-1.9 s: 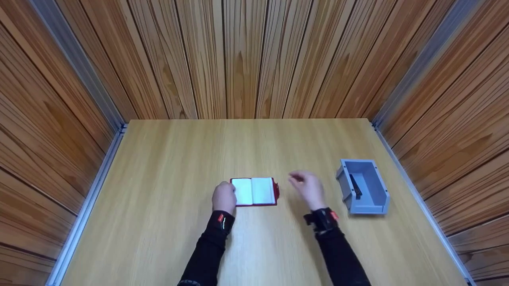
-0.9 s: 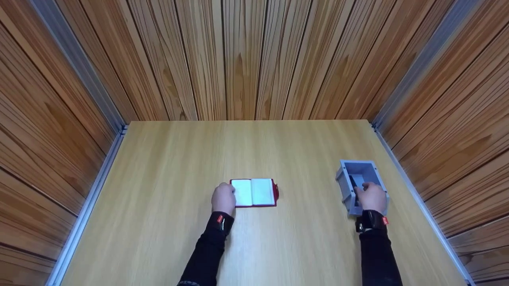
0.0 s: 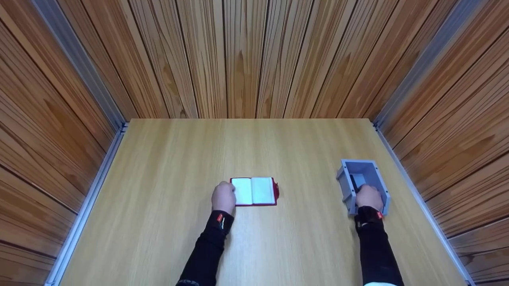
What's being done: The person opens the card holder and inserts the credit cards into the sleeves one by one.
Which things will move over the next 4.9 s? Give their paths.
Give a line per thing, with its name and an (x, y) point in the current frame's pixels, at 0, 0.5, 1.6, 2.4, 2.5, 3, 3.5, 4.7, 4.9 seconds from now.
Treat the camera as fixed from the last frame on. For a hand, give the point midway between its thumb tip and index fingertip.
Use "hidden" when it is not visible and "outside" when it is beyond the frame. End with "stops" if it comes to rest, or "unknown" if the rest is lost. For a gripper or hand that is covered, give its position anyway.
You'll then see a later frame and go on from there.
plain black credit card: hidden hidden (358, 183) (368, 168) (367, 165) (345, 160) (313, 165) (263, 184) (260, 186)
right hand: (365, 194) (367, 194) (368, 188) (381, 172) (379, 169) (358, 164) (325, 168) (274, 186) (271, 189)

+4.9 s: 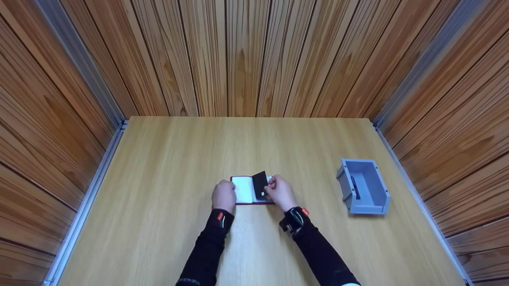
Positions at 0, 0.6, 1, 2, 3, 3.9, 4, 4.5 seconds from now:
plain black credit card: (260, 185) (256, 188) (255, 188) (247, 188) (242, 188) stops
right hand: (271, 187) (267, 190) (266, 189) (260, 192) (255, 193) (254, 192) (254, 192) (263, 182)

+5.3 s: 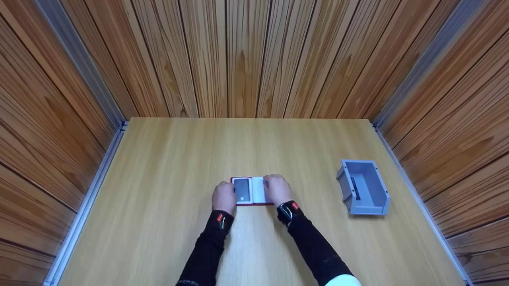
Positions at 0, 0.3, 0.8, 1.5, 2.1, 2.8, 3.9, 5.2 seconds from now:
right hand: (269, 184) (269, 184) (270, 185) (270, 187) (271, 180) (263, 182) (253, 191) (253, 192)

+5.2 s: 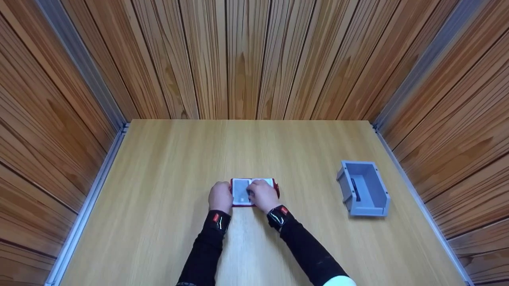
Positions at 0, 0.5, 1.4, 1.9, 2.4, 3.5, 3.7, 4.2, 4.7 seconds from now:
right hand: (253, 193) (253, 194) (253, 193) (253, 192) (270, 184) (368, 184) (370, 189) (365, 195) (366, 197)

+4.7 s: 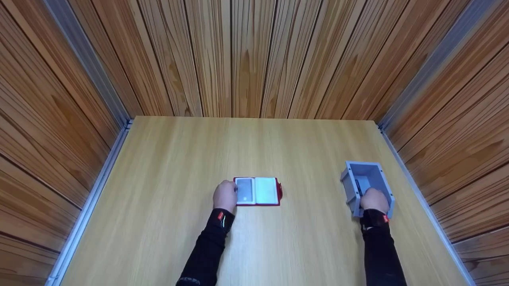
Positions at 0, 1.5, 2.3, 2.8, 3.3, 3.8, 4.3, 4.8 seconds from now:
black VIP credit card: hidden (364, 186) (363, 185) (365, 187) (374, 178) (363, 167) (329, 167) (304, 170)
right hand: (370, 198) (367, 196) (366, 189) (378, 188) (386, 180) (375, 170) (341, 169) (315, 172)

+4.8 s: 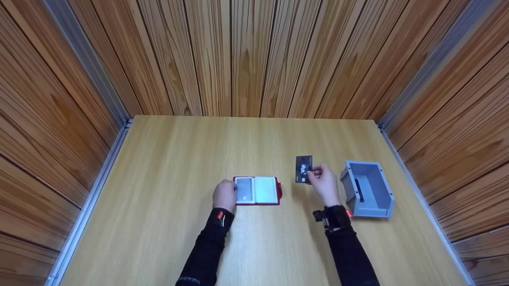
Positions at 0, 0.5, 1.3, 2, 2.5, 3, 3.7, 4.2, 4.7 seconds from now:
black VIP credit card: (304, 169) (284, 176) (262, 188) (259, 189) (258, 188) (258, 188) (259, 188) (257, 190) (255, 188)
right hand: (315, 172) (295, 178) (273, 189) (270, 190) (269, 189) (269, 188) (270, 188) (269, 190) (266, 188)

